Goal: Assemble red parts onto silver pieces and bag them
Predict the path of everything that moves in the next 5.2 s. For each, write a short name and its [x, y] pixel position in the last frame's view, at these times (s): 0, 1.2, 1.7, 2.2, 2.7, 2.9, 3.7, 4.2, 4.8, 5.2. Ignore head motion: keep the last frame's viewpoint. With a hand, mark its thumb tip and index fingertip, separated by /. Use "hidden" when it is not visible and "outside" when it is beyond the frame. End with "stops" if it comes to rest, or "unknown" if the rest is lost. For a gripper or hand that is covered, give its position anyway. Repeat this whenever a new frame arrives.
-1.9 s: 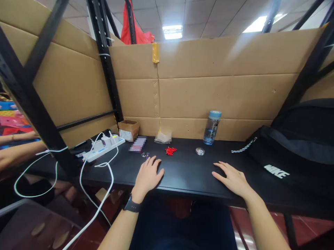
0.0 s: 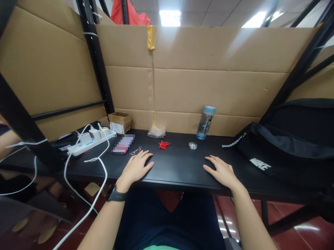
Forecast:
round silver piece: [193, 145] [193, 145] [193, 145] [193, 144] [193, 145] [190, 139] [183, 138] stops
left hand: [153, 162]/[153, 155] [170, 143]/[170, 144] [175, 146]/[176, 149] [178, 141]/[179, 142] [180, 141]/[181, 141] [182, 139]/[182, 137] [182, 140]/[181, 139] [181, 139]/[181, 139] stops
right hand: [205, 165]/[205, 159] [193, 137]/[192, 136] [192, 150]/[189, 142] [194, 150]/[192, 142] [195, 150]/[192, 142] [188, 143]/[187, 134] [182, 144]/[181, 133] [181, 145]/[180, 134] stops

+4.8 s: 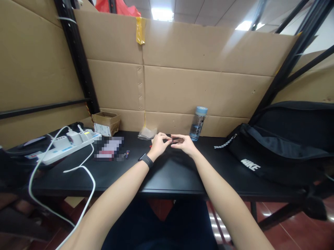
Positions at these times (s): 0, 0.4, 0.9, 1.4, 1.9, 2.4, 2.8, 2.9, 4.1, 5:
round silver piece: [173, 140] [173, 141] [172, 142] [171, 139] [171, 139] [172, 141] [169, 143] [169, 144] [173, 148] [173, 148]
small red part: [171, 140] [171, 141] [171, 142] [170, 139] [168, 139] [170, 141] [171, 142] [171, 143] [174, 148] [174, 148]
small red part: hidden hidden hidden hidden hidden hidden hidden hidden [154, 145] [160, 139]
left hand: [171, 141]/[171, 140] [171, 141]/[171, 141] [170, 143]/[170, 143] [169, 136]/[171, 137] [172, 143]/[169, 133] [173, 147]/[172, 137] [169, 147]/[172, 143] [168, 147]/[172, 143] [154, 146]/[155, 145] [162, 139]/[161, 136]
right hand: [172, 147]/[171, 136] [171, 147]/[171, 137] [171, 148]/[170, 138] [172, 147]/[172, 135] [173, 142]/[173, 140] [174, 141]/[174, 142] [174, 142]/[174, 143] [174, 142]/[173, 143] [185, 152]/[182, 144] [180, 147]/[179, 136]

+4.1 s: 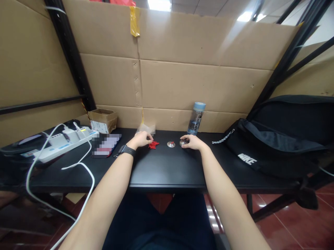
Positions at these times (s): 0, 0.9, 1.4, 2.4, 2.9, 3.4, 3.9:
round silver piece: [184, 142] [181, 137] [171, 137] [172, 136] [172, 136] stops
small red part: [152, 142] [158, 135] [168, 136] stops
left hand: [152, 142]/[153, 141] [159, 135]/[159, 132] [168, 136]/[168, 135] [170, 135]/[170, 137] [170, 136]/[170, 137] [173, 143]/[176, 130] [173, 141]/[175, 132]
right hand: [183, 148]/[180, 140] [178, 143]/[176, 132] [172, 142]/[171, 132] [172, 142]/[170, 132] [171, 141]/[171, 131] [172, 137]/[173, 136] [172, 136]/[172, 137]

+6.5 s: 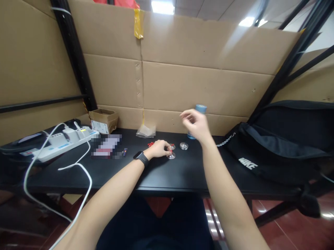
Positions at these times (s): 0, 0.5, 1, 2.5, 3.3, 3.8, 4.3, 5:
round silver piece: [171, 156] [167, 154] [166, 150] [166, 146] [169, 148] stops
small red part: [171, 152] [167, 151] [166, 146] [166, 145] [167, 147] [166, 146] stops
left hand: [171, 153]/[171, 153] [169, 151]/[169, 151] [165, 146]/[166, 148] [165, 145]/[166, 146] [169, 150]/[169, 146] [169, 146]/[168, 147] [159, 135]/[160, 132] [155, 137]/[157, 134]
right hand: [184, 122]/[181, 121] [172, 149]/[171, 146] [174, 143]/[173, 144] [168, 149]/[166, 140] [169, 150]/[169, 143] [168, 152]/[167, 141] stops

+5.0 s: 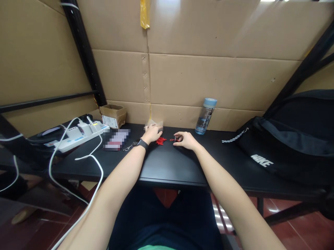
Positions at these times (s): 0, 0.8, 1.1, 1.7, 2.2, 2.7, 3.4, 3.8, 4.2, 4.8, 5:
small clear plastic bag: [156, 127] [155, 113] [151, 113] [156, 119] [158, 122] [157, 124] [150, 111] [153, 122] [153, 126] [140, 114] [160, 131]
left hand: [162, 132]/[164, 129] [153, 119]/[152, 107] [154, 115]/[150, 105] [155, 121]/[155, 113] [156, 122]/[160, 120] [155, 124]/[159, 120] [152, 119]/[153, 108] [150, 118]/[144, 106] [151, 122]/[149, 123] [135, 109]/[138, 108] [159, 132]/[162, 130]

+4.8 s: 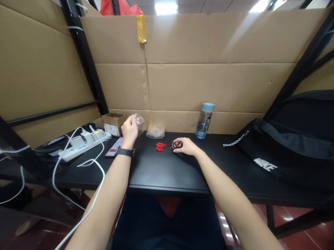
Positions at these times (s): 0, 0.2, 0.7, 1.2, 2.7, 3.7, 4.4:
round silver piece: [177, 144] [179, 141] [178, 139] [180, 163] [172, 175] [178, 168] [176, 162]
round silver piece: [177, 147] [179, 143] [178, 141] [181, 166] [172, 178] [178, 171] [176, 165]
small red part: [179, 144] [181, 141] [181, 140] [184, 162] [176, 174] hidden hidden
small clear plastic bag: [139, 122] [158, 138] [164, 166] [170, 169] [165, 169] [174, 161] [174, 165]
left hand: [134, 117]/[137, 116] [157, 138]/[161, 137] [166, 173]/[171, 169] [168, 177]/[170, 166] [159, 175]/[168, 172] [168, 179]/[174, 176] [166, 182]/[179, 183]
right hand: [174, 152]/[173, 144] [176, 149]/[175, 141] [176, 146]/[176, 138] [180, 170]/[180, 162] [179, 179]/[173, 174] [176, 172]/[176, 170] [180, 164]/[179, 160]

